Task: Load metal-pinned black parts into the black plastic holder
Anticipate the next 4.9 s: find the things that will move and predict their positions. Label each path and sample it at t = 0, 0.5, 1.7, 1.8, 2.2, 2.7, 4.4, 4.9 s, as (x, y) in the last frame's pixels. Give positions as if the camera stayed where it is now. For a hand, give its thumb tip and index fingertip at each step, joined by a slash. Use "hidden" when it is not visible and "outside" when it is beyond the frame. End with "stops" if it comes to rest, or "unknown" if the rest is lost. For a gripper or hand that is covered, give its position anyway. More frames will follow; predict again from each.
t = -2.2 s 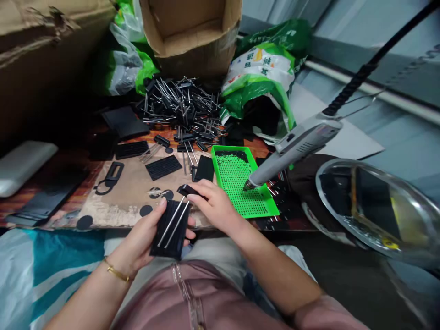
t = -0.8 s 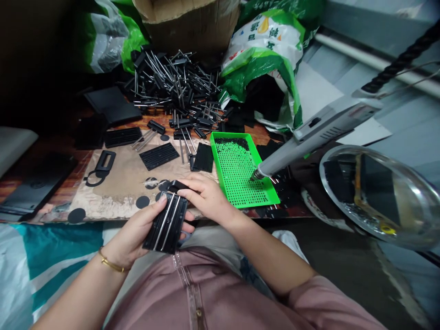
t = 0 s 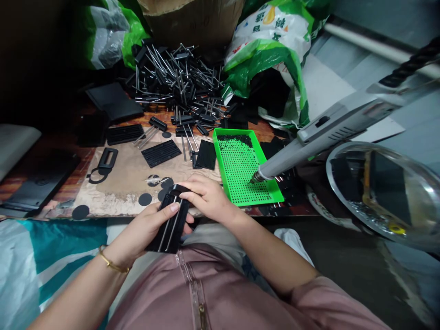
black plastic holder: (168, 225) (170, 224) (169, 234) (169, 234) (169, 234) (139, 190) hidden hidden
black part with metal pins: (173, 213) (173, 210) (170, 219) (170, 219) (169, 218) (154, 199) hidden hidden
left hand: (182, 204)/(190, 217) (183, 205)/(188, 211) (187, 210)/(189, 217) (188, 212)/(190, 218) (182, 206)/(189, 214) (124, 180)/(150, 173) unknown
right hand: (180, 192)/(173, 186) (177, 192)/(166, 184) (174, 197)/(162, 191) (174, 198)/(161, 192) (175, 197)/(161, 193) (169, 195)/(169, 190) (206, 78)/(209, 76) (197, 86)/(196, 87)

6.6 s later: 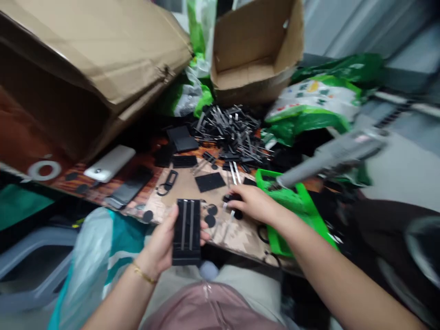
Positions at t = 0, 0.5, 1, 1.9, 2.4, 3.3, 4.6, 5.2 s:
black plastic holder: (187, 231) (195, 211) (192, 234) (203, 244) (207, 250) stops
black part with metal pins: (186, 246) (188, 247) (190, 249) (200, 262) (205, 270) (206, 273) stops
black part with metal pins: (228, 211) hidden hidden (209, 225) (211, 231) stops
left hand: (183, 206)/(205, 212) (178, 213)/(193, 200) (184, 205)/(212, 221) (201, 217)/(220, 230) (219, 224)/(226, 237) (225, 232)/(225, 239) (228, 234)/(226, 237) (220, 222)/(227, 234)

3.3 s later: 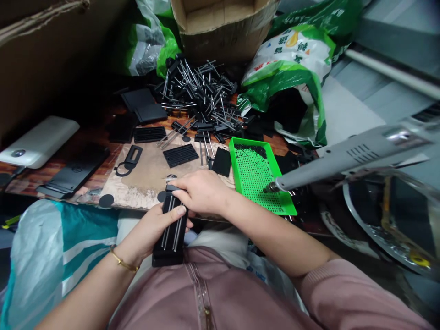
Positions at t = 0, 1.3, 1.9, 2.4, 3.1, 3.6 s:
black plastic holder: (170, 231) (173, 227) (172, 228) (173, 228) (162, 200) (161, 207)
black part with metal pins: (168, 249) (171, 247) (170, 248) (169, 248) (143, 190) (150, 190)
black part with metal pins: (175, 208) (176, 207) (176, 207) (178, 207) (177, 208) (171, 221)
left hand: (188, 206)/(190, 213) (192, 207)/(192, 210) (183, 197)/(192, 208) (180, 196)/(193, 206) (155, 188)/(157, 175) (159, 184)/(167, 178)
right hand: (173, 192)/(173, 192) (181, 189)/(169, 182) (182, 188)/(169, 181) (182, 188)/(170, 181) (179, 214)/(184, 203) (168, 240)/(174, 224)

